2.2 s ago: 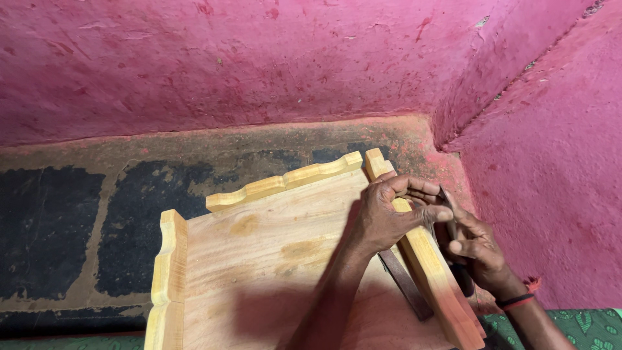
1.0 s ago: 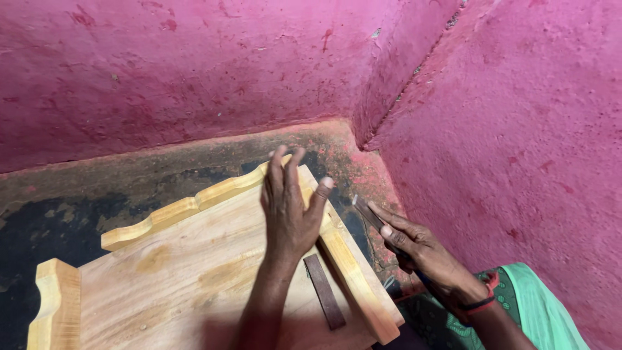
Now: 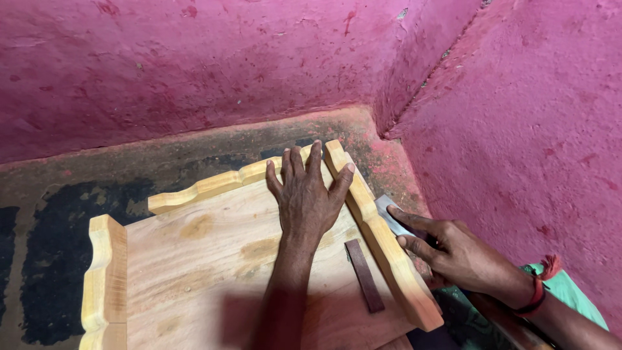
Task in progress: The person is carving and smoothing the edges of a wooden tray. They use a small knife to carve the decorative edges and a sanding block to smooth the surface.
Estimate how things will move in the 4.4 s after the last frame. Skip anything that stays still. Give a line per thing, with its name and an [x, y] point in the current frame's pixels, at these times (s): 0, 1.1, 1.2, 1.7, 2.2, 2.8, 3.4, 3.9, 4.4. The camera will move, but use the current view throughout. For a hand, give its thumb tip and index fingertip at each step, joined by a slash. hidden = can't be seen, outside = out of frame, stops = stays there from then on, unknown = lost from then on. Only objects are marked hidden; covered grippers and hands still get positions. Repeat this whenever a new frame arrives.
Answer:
wood-handled chisel with blue collar: [453, 272] [445, 252] [450, 259] [447, 267] [437, 257] [436, 257] [448, 288] [446, 284] [442, 283]
wooden tray with carved edges: [253, 267] [244, 289] [244, 288] [239, 292] [241, 290] [243, 289] [241, 291] [239, 298] [243, 298]
left hand: [352, 170]/[315, 144] [356, 167]/[320, 139] [355, 166]/[320, 139] [348, 161]/[320, 137] [340, 161]/[319, 140] [341, 165]/[319, 141] stops
right hand: [397, 240]/[390, 210] [396, 213]/[391, 187] [402, 223]/[395, 198] [399, 232]/[388, 206] [389, 217]/[383, 193] [386, 219]/[377, 191] [394, 244]/[389, 218] [395, 239]/[385, 214] [392, 233]/[383, 210]

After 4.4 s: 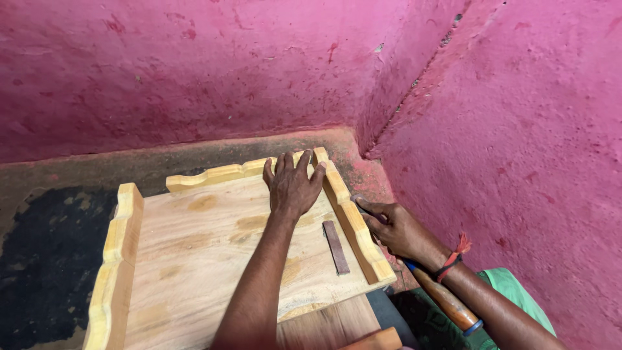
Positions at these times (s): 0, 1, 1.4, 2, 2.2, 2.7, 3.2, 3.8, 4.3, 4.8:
wood-handled chisel with blue collar: [403, 257] [411, 260] [405, 261] [407, 262] [410, 263] [394, 231] [406, 257] [386, 235] [379, 239] [372, 241]
wooden tray with carved edges: [241, 253] [238, 251] [238, 250] [240, 252] [241, 251] [244, 259] [244, 251] [254, 242] [244, 252] [236, 250]
left hand: [323, 165]/[308, 151] [324, 169]/[310, 151] [325, 168]/[312, 151] [327, 167]/[313, 150] [326, 167]/[313, 150] [330, 170]/[317, 151] [330, 171]/[317, 151] [38, 263]/outside [119, 325]/[101, 313] [114, 334]/[95, 325]
right hand: [363, 215]/[358, 199] [370, 224]/[368, 196] [364, 223]/[361, 204] [363, 222]/[362, 202] [363, 221]/[362, 202] [365, 190]/[363, 179] [368, 217]/[371, 194] [338, 223]/[341, 179] [333, 227]/[332, 183] [328, 230]/[328, 184]

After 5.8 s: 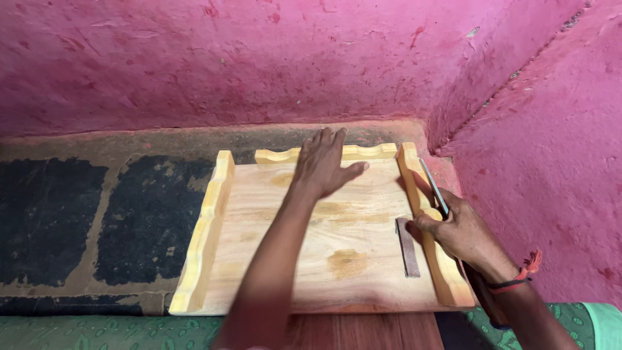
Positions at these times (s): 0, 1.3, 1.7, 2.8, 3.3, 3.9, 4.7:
wood-handled chisel with blue collar: [459, 241] [489, 275] [490, 276] [491, 274] [491, 269] [503, 240] [491, 209]
left hand: [365, 161]/[338, 126] [399, 185]/[375, 138] [399, 189]/[381, 143] [401, 191]/[382, 145] [400, 188]/[381, 145] [401, 188]/[381, 143] [400, 193]/[383, 146]
right hand: [414, 218]/[412, 179] [446, 229]/[445, 206] [443, 225]/[442, 200] [443, 223]/[441, 202] [439, 217]/[442, 202] [457, 197]/[461, 180] [444, 193]/[445, 172]

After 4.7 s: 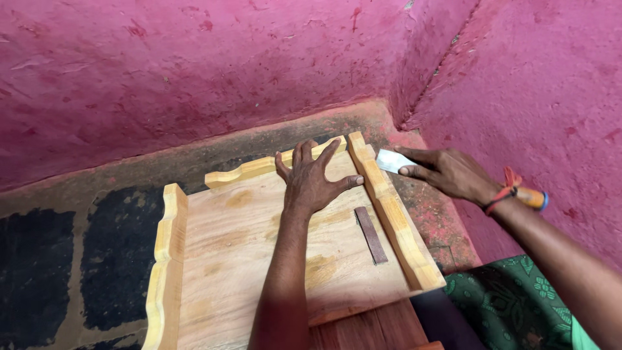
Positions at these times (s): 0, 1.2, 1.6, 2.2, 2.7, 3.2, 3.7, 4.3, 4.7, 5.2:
wood-handled chisel with blue collar: [457, 180] [480, 222] [478, 253] [484, 262] [496, 278] [507, 265] [478, 210] [470, 229] [459, 247] [457, 253]
left hand: [365, 185]/[339, 142] [365, 185]/[351, 148] [363, 185]/[353, 149] [367, 195]/[343, 139] [364, 187]/[332, 137] [361, 189]/[329, 140] [355, 183]/[317, 138] [351, 171]/[315, 132] [347, 168]/[309, 134] [345, 162]/[307, 131]
right hand: [408, 174]/[406, 153] [425, 216]/[409, 195] [439, 237]/[427, 213] [440, 246]/[430, 215] [434, 250]/[429, 220] [474, 226]/[464, 227] [483, 239]/[477, 200] [490, 278]/[486, 240] [498, 311]/[488, 268] [484, 308]/[484, 267]

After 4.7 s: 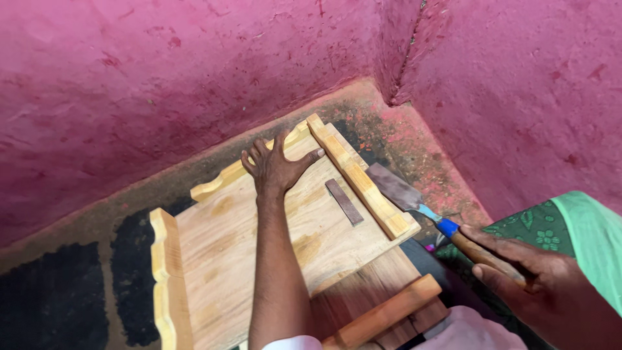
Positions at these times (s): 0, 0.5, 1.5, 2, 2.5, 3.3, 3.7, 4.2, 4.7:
wood-handled chisel with blue collar: [435, 218] [434, 224] [442, 198] [595, 128] [458, 185] [430, 197] [422, 198] [400, 181] [389, 168]
wooden tray with carved edges: [269, 234] [269, 232] [270, 224] [269, 221] [272, 219] [271, 224] [270, 229] stops
right hand: [476, 275]/[466, 234] [464, 274]/[463, 234] [484, 246]/[476, 215] [617, 180]/outside [501, 239]/[499, 200] [467, 248]/[467, 218] [457, 238]/[456, 212] [433, 214]/[432, 194] [411, 196]/[412, 175]

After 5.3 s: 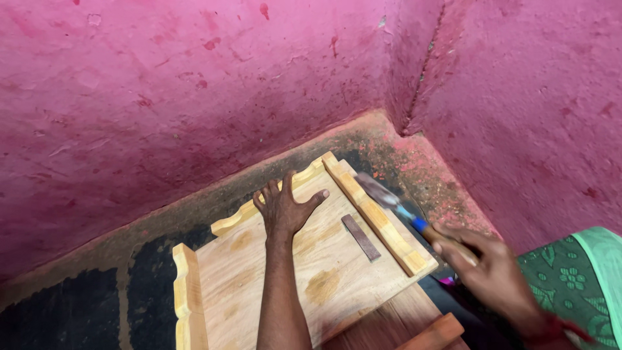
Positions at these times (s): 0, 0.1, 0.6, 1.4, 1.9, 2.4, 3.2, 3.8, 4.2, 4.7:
wood-handled chisel with blue collar: [409, 216] [396, 202] [396, 200] [408, 214] [393, 204] [403, 215] [390, 198] [397, 205] [395, 201] [397, 215]
right hand: [439, 247]/[440, 227] [424, 234]/[426, 219] [421, 224]/[420, 206] [432, 238]/[428, 222] [425, 237]/[425, 220] [424, 237]/[424, 219] [421, 231]/[423, 218] [424, 228]/[427, 219] [426, 233]/[425, 219] [423, 233]/[422, 216]

